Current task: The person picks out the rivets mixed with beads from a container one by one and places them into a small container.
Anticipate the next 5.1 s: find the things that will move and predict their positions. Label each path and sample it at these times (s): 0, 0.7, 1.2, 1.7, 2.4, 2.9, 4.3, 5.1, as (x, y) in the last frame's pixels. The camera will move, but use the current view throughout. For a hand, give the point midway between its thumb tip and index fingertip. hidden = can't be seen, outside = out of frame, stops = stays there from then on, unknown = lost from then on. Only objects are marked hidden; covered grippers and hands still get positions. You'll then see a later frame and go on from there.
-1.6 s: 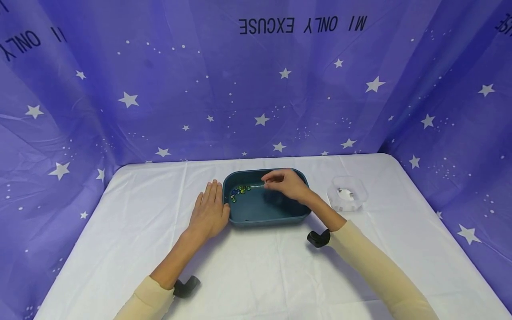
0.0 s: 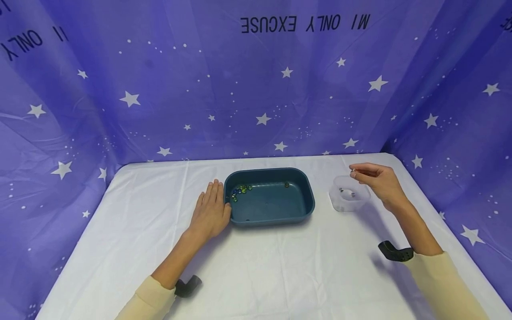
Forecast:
small metal rivet: (352, 171) (363, 179) (363, 180) (363, 180) hidden hidden hidden hidden
right hand: (350, 171) (362, 180) (362, 180) (361, 179) (352, 175) (321, 171) (242, 183) (234, 195)

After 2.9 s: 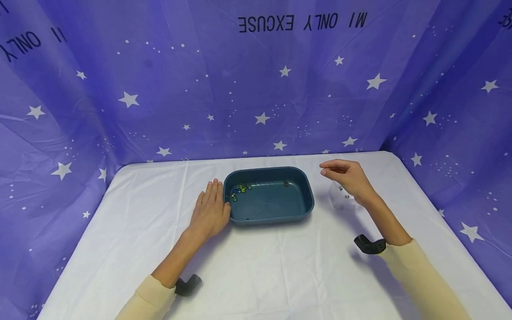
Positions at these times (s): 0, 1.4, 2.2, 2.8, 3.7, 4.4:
right hand: (320, 170) (241, 183) (233, 195) stops

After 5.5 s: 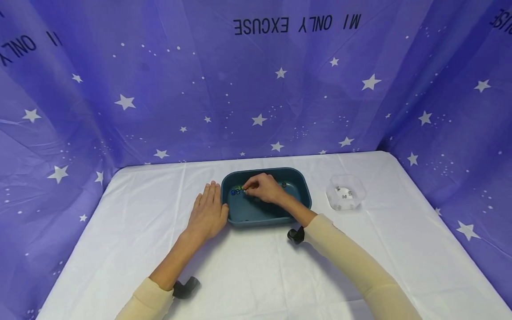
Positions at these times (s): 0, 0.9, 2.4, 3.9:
small metal rivet: (244, 189) (265, 182) (352, 174) (352, 187)
right hand: (243, 191) (263, 182) (351, 174) (352, 188)

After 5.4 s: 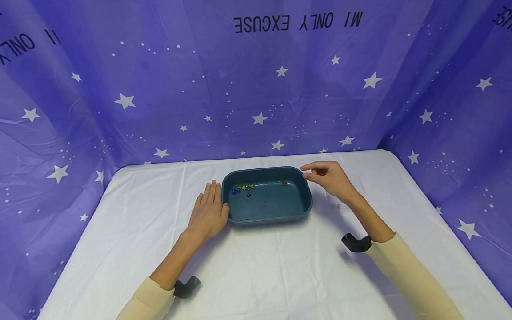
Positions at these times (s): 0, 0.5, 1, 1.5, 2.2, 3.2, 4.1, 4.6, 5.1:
small metal rivet: (249, 195) (249, 195) (249, 195) (249, 195) (249, 195) (250, 196) (260, 185) (287, 171) (325, 169)
right hand: (302, 173) (267, 185) (252, 193) (249, 195) (248, 196) (248, 198) (257, 186) (285, 173) (324, 170)

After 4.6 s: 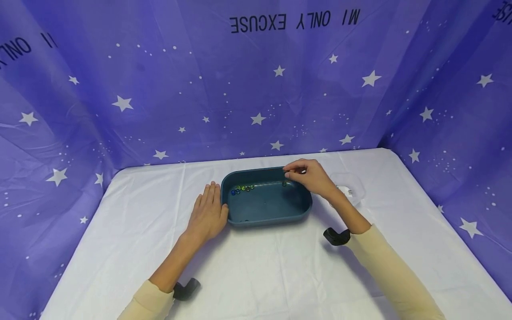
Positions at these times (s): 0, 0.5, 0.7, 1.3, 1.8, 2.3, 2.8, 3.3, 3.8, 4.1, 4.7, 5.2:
small metal rivet: (286, 172) (324, 168) (336, 169) (351, 174) hidden hidden hidden hidden hidden hidden hidden hidden
right hand: (284, 173) (323, 170) (336, 170) (352, 174) (338, 172) (299, 171) (261, 179) (242, 181) (235, 185) (236, 187) (235, 190) (234, 196)

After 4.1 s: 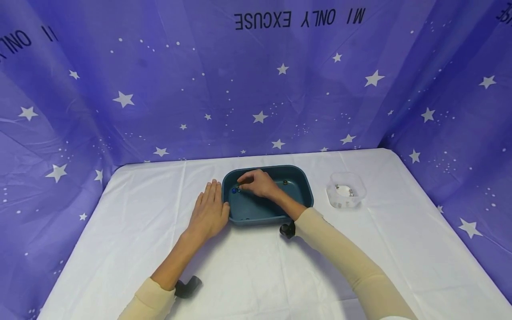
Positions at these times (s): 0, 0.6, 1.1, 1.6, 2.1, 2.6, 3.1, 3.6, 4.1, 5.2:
small metal rivet: hidden hidden (238, 194) (238, 195) (236, 196) (236, 196) (236, 196) (236, 192) (246, 184) (298, 161)
right hand: (237, 185) (236, 188) (236, 194) (235, 197) (235, 198) (233, 198) (234, 198) (234, 194) (244, 185) (297, 162)

